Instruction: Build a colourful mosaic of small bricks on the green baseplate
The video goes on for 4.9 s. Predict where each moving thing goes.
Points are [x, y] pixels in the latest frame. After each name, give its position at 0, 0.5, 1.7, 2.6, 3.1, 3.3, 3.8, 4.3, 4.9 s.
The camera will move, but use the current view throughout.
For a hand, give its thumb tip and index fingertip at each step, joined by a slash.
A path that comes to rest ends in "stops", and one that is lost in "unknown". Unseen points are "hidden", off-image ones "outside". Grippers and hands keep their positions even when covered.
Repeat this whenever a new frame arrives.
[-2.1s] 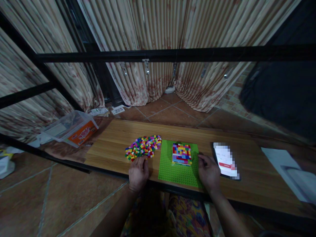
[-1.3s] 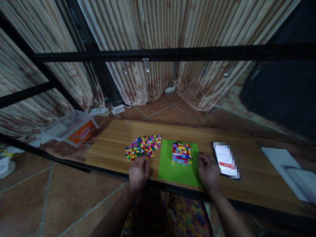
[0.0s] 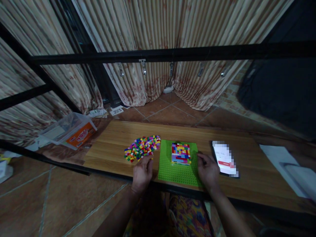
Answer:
small pale brick: [152, 157] [175, 146] [176, 145] hidden hidden hidden hidden hidden hidden
small green brick: hidden hidden hidden hidden hidden hidden [124, 156] [122, 156] [153, 156]
left hand: [151, 161]/[153, 157] [173, 148]/[177, 147] [177, 149]/[178, 143] [131, 155]/[133, 151] [120, 149]/[119, 145] [119, 153]/[118, 148] [122, 160]/[124, 155] [120, 158]/[122, 157] [152, 159]/[155, 156]

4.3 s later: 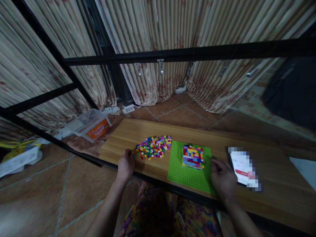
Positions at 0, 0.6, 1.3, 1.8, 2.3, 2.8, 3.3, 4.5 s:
small green brick: [133, 152] [164, 155] [175, 150] [186, 147] [187, 146] [185, 143] [187, 145] hidden
left hand: [131, 153]/[133, 153] [162, 158]/[165, 156] [174, 152]/[176, 152] [184, 149]/[188, 149] [185, 149]/[187, 149] [183, 144]/[184, 142] [186, 146]/[188, 145] [169, 159]/[171, 160]

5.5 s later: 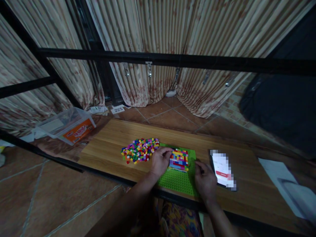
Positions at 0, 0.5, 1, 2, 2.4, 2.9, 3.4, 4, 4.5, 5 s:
small purple brick: hidden hidden hidden hidden hidden hidden hidden [149, 144] [156, 150] [156, 151]
left hand: [170, 152]/[173, 151] [172, 153]/[171, 146] [173, 153]/[175, 148] [144, 155]/[148, 149] [146, 155]/[150, 153] [147, 155]/[151, 152] [149, 156]/[150, 152] [149, 155]/[151, 151] [158, 152]/[157, 153] [157, 153]/[158, 152]

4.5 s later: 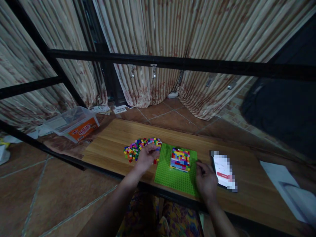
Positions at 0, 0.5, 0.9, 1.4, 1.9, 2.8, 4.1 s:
small purple brick: [158, 149] [158, 150] [156, 150] [155, 150] [153, 145] [174, 150] [175, 149]
left hand: [160, 152]/[159, 152] [160, 152]/[160, 151] [159, 150]/[158, 151] [154, 152]/[157, 152] [154, 148]/[156, 146] [173, 154]/[177, 151] [175, 150]/[175, 148]

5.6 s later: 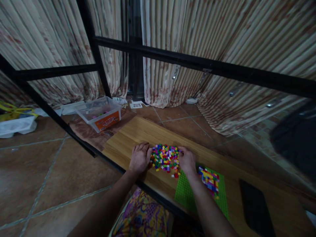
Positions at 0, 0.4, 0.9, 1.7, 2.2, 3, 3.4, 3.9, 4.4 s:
small white brick: hidden [174, 158] [207, 173] [205, 173] stops
right hand: [181, 152]/[177, 148] [177, 157]/[172, 152] [211, 177]/[209, 171] [208, 175]/[202, 174] [208, 176]/[203, 174] [208, 178]/[204, 176] [209, 179]/[205, 175] [208, 178]/[205, 175] [206, 177]/[202, 176]

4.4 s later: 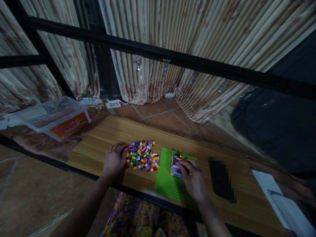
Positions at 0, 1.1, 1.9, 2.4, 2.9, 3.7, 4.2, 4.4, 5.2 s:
small pink brick: hidden hidden hidden hidden [151, 144] [152, 148] [157, 155] [169, 164] [184, 162]
right hand: [180, 165]/[177, 164] [182, 160]/[182, 161] [182, 158]/[181, 158] [155, 143]/[151, 141] [151, 144]/[149, 145] [153, 148]/[151, 148] [157, 159]/[155, 157] [171, 165]/[168, 163] [186, 164]/[185, 162]

